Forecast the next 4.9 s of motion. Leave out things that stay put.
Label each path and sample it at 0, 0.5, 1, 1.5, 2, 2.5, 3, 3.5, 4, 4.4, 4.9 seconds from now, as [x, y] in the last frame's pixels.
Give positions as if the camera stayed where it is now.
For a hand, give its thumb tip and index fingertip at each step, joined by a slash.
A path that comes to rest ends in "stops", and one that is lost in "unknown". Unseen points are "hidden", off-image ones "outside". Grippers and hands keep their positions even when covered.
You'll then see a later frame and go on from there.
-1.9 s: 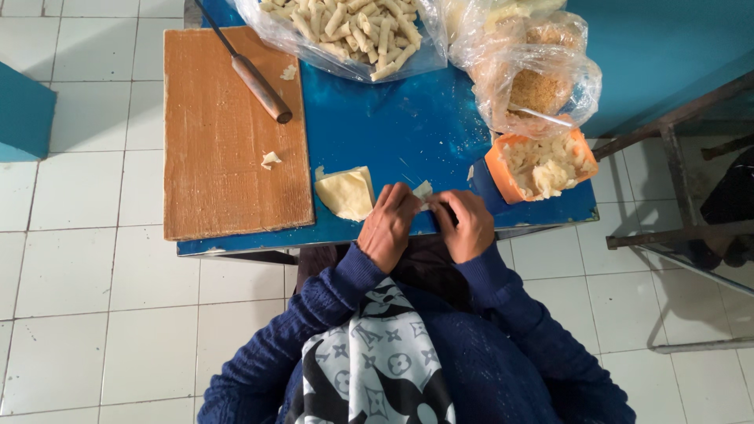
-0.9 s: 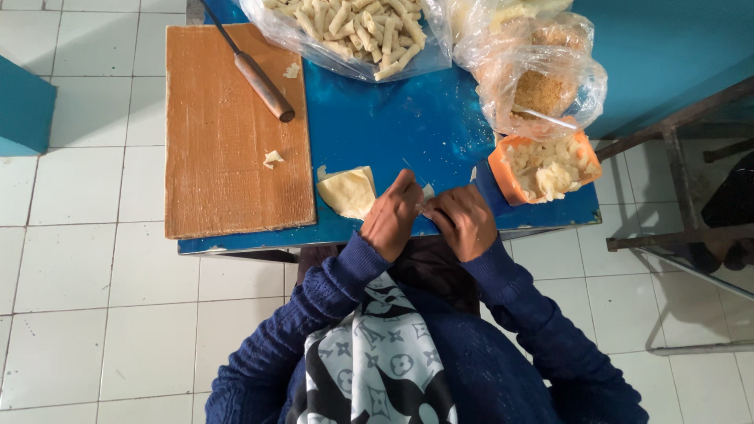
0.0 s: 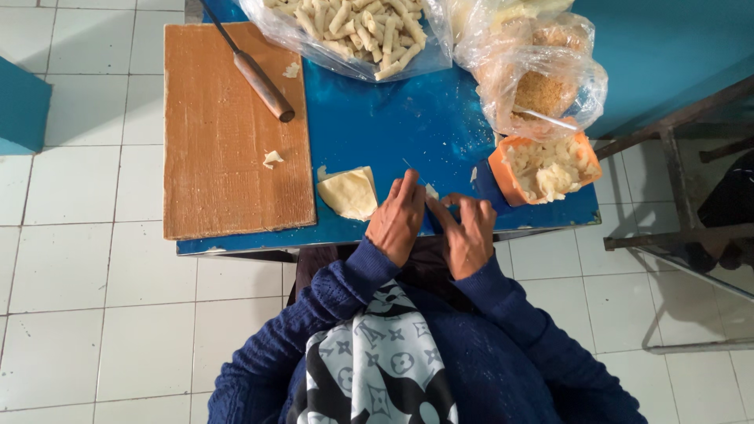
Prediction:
small rolled pastry: [429, 196] [425, 178] [388, 66] hidden hidden hidden hidden hidden hidden hidden hidden
stack of pastry wrappers: [349, 192] [360, 192] [365, 191] [390, 169] [389, 175] [376, 183] [373, 192] [372, 197] [381, 190] stops
thin pastry wrapper: hidden hidden hidden hidden hidden [432, 132] [407, 145] [407, 155] [414, 133] [410, 122] [411, 117]
left hand: [413, 208]/[418, 191] [353, 189]/[342, 152] [366, 191]/[352, 166] [365, 160]/[387, 151] [398, 184]/[386, 149] [370, 189]/[362, 155] [361, 197]/[354, 162] [361, 200]/[357, 166] [374, 195]/[366, 160] [378, 195]/[361, 154] [383, 199]/[365, 152]
right hand: [450, 218]/[430, 195] [433, 178]/[428, 165] [403, 86]/[398, 71] [397, 188]/[401, 176] [410, 175]/[411, 170] [446, 110]/[438, 110] [434, 152]/[423, 138] [410, 130]/[413, 127] [434, 111]/[428, 93] [427, 120]/[416, 111] [397, 188]/[401, 187]

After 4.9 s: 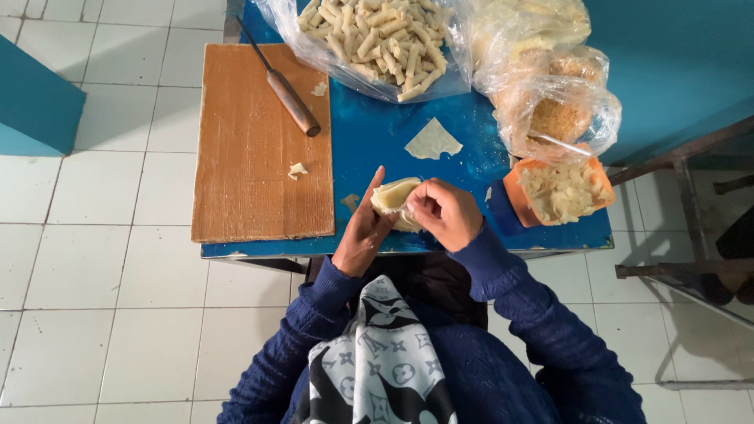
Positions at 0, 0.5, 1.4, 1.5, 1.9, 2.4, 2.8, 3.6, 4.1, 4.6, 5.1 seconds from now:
stack of pastry wrappers: [397, 200] [391, 208] [390, 209] [391, 208] [389, 208] [386, 207] [390, 208] [401, 181] [398, 191] [390, 189] [392, 187]
thin pastry wrapper: hidden [440, 163] [430, 146] [429, 144] [433, 161] [436, 126] [433, 146] [433, 148] [433, 148] [433, 148] hidden
thin pastry wrapper: hidden hidden hidden hidden hidden hidden hidden hidden [420, 192] [442, 131] [434, 156]
left hand: [397, 214]/[381, 168] [383, 213]/[375, 175] [384, 214]/[375, 177] [378, 215]/[373, 183] [394, 207]/[383, 171] [377, 209]/[356, 169] [380, 212]/[368, 189] [373, 180]/[389, 171] [401, 193]/[395, 179] [380, 193]/[382, 178] [383, 193]/[381, 176]
right hand: [411, 204]/[415, 204] [459, 140]/[454, 143] [439, 148]/[442, 147] [441, 136]/[442, 135] [455, 143]/[453, 144] [446, 122]/[447, 123] [434, 159]/[434, 159] [411, 190]/[416, 182] [425, 185]/[421, 185] [456, 139]/[454, 134] [442, 174]/[438, 157]

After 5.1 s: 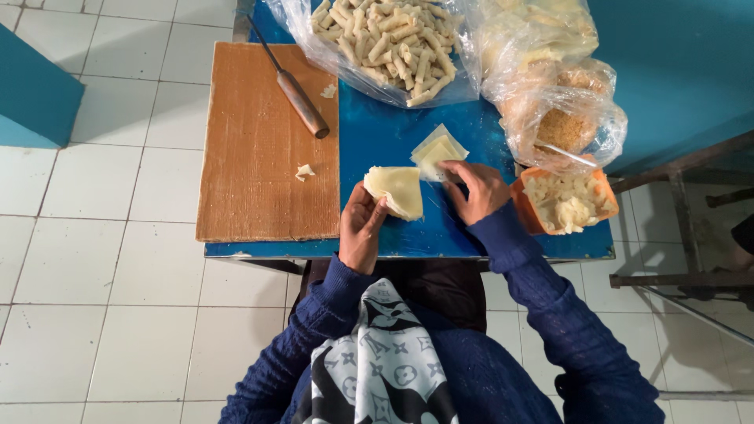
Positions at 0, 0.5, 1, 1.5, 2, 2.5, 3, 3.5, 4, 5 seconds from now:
thin pastry wrapper: hidden hidden [429, 183] [438, 164] [438, 169] hidden hidden hidden hidden hidden
thin pastry wrapper: hidden hidden hidden hidden hidden hidden hidden hidden [408, 197] [436, 193]
left hand: [386, 197]/[385, 180] [396, 201]/[390, 180] [388, 199]/[383, 180] [386, 202]/[377, 185] [389, 203]/[379, 183] [387, 203]/[379, 185] [383, 204]/[373, 186] [384, 203]/[374, 186] [395, 204]/[386, 188] [369, 207]/[359, 186]
right hand: [445, 180]/[442, 162] [404, 191]/[410, 188] [446, 167]/[440, 168] [446, 181]/[441, 174] [433, 186]/[437, 170] [436, 168]/[431, 168] [445, 180]/[441, 173] [436, 200]/[432, 188] [411, 196]/[416, 191] [437, 212]/[435, 198]

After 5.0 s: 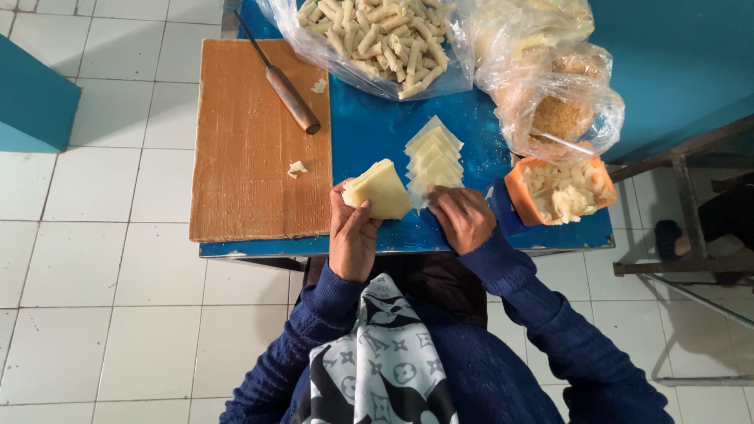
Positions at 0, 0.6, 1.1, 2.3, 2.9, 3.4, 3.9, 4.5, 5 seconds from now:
stack of pastry wrappers: [378, 191] [397, 187] [400, 197] [398, 199] [387, 190] [404, 188] [403, 206] [381, 196] [401, 196]
thin pastry wrapper: hidden hidden hidden [462, 169] [437, 191] hidden hidden hidden hidden
left hand: [365, 202]/[355, 181] [363, 189]/[385, 162] [406, 200]/[393, 166] [382, 199]/[384, 171] [357, 192]/[369, 164] [377, 189]/[396, 162] [394, 202]/[395, 172] [353, 196]/[364, 168] [361, 190]/[390, 165]
right hand: [435, 205]/[432, 191] [411, 198]/[410, 190] [421, 197]/[416, 193] [485, 155]/[480, 157] [441, 209]/[440, 196] [409, 203]/[414, 194] [445, 180]/[442, 181] [444, 216]/[437, 208] [410, 225]/[415, 199]

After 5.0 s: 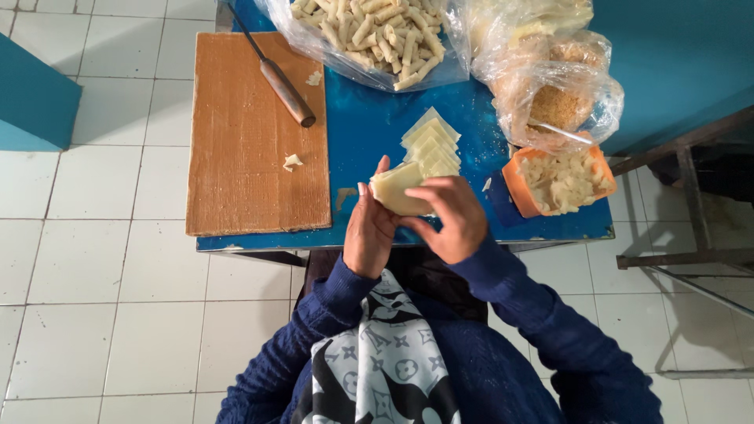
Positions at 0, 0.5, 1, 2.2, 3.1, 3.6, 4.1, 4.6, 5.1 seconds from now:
stack of pastry wrappers: [399, 190] [406, 194] [382, 189] [402, 202] [392, 191] [406, 199] [327, 175] [301, 176] [301, 176]
thin pastry wrapper: hidden [413, 187] [436, 195] hidden hidden hidden hidden hidden hidden
thin pastry wrapper: hidden hidden hidden [439, 192] [429, 223] hidden hidden hidden hidden
thin pastry wrapper: hidden hidden hidden hidden hidden [417, 202] [432, 210] [429, 224] [432, 228]
left hand: [359, 184]/[388, 158] [409, 201]/[399, 164] [372, 193]/[362, 159] [397, 201]/[392, 168] [355, 187]/[375, 160] [407, 206]/[395, 164] [326, 175]/[313, 148] [409, 244]/[418, 218] [415, 254]/[426, 229]
right hand: [409, 219]/[413, 192] [425, 195]/[422, 194] [463, 196]/[454, 188] [458, 174]/[454, 170] [431, 245]/[435, 219] [428, 199]/[425, 200] [469, 202]/[466, 201] [437, 244]/[430, 236] [537, 214]/[534, 189]

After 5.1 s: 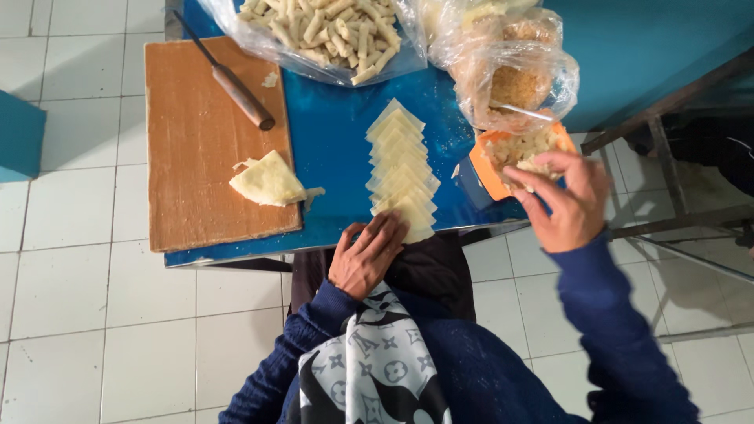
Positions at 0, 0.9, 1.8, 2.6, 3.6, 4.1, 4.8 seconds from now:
left hand: [397, 248]/[406, 222] [393, 249]/[404, 223] [401, 244]/[401, 216] [404, 246]/[394, 224] [400, 212]/[393, 171] [404, 210]/[394, 170] [406, 196]/[393, 176]
right hand: [511, 196]/[506, 171] [504, 209]/[515, 197] [442, 211]/[413, 195] [447, 215]/[406, 198] [444, 191]/[406, 156] [453, 186]/[411, 162] [453, 173]/[402, 138]

